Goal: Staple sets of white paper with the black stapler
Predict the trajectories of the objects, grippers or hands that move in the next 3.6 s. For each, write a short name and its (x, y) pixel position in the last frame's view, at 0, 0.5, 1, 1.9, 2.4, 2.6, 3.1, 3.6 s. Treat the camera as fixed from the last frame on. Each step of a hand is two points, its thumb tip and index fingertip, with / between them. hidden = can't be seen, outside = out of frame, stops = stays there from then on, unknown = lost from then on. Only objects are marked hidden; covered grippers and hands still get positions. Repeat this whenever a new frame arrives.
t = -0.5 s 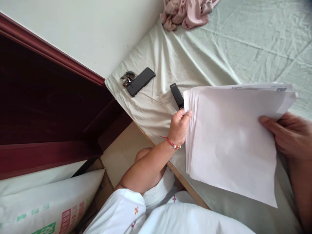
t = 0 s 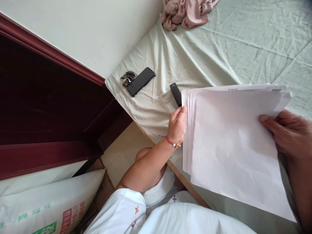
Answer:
stack of white paper sheets: (235, 144) (231, 135) (234, 140) (231, 135) (233, 136) (235, 135) (235, 136) (229, 129)
left hand: (186, 105)/(188, 111) (188, 106)/(189, 112) (193, 108)/(194, 107) (195, 109)/(195, 108) (195, 109)/(198, 111) (199, 110)/(201, 116) (198, 110)/(201, 115) (200, 108)/(199, 102)
right hand: (258, 119)/(257, 110) (263, 116)/(264, 112) (262, 117)/(262, 113) (261, 117)/(261, 113) (270, 111)/(275, 110) (272, 110)/(276, 111) (274, 111)/(274, 113) (271, 110)/(272, 107)

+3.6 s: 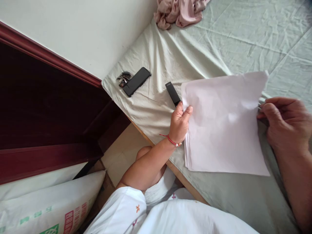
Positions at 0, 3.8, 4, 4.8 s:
stack of white paper sheets: (223, 125) (224, 121) (232, 135) (233, 148)
left hand: (194, 105)/(193, 99) (188, 120)/(190, 119) (194, 128)/(195, 126) (189, 122)/(184, 124)

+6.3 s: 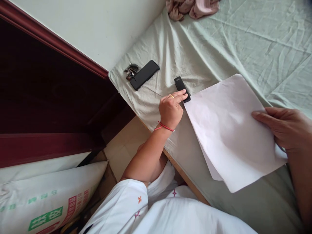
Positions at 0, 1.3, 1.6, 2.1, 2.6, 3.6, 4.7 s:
stack of white paper sheets: (233, 132) (238, 107) (238, 107) (240, 108) (242, 103) (243, 105) (245, 105)
left hand: (177, 100)/(189, 96) (203, 108)/(196, 116) (203, 107)/(197, 114) (203, 110)/(200, 113) (203, 107)/(199, 110) (206, 108)/(198, 111) (202, 102)/(197, 112)

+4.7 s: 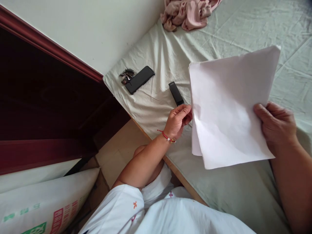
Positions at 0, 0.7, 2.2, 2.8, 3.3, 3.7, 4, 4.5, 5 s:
stack of white paper sheets: (231, 108) (239, 103) (241, 99) (242, 99) (242, 95) (243, 91) (245, 96) (245, 98) (244, 95)
left hand: (194, 105)/(190, 114) (199, 110)/(197, 112) (203, 114)/(200, 113) (202, 113)/(198, 108) (204, 113)/(197, 107) (210, 119)/(203, 119) (208, 112)/(205, 120) (209, 118)/(207, 124) (210, 119)/(200, 119)
right hand: (254, 107)/(251, 106) (262, 105)/(258, 101) (263, 104)/(260, 98) (265, 104)/(261, 98) (265, 103)/(262, 99) (264, 104)/(263, 104) stops

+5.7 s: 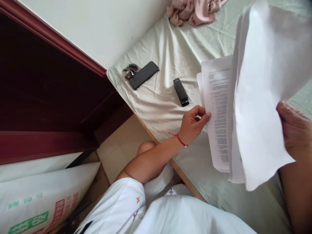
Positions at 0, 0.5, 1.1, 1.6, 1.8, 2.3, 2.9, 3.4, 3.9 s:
stack of white paper sheets: (254, 98) (252, 101) (248, 97) (251, 96) (254, 93) (253, 91) stops
left hand: (215, 112)/(205, 118) (210, 112)/(209, 117) (214, 111)/(205, 114) (212, 105)/(209, 110) (218, 113)/(206, 112) (209, 109)/(213, 114) (211, 108)/(208, 112) (212, 108)/(206, 114) (213, 114)/(213, 113)

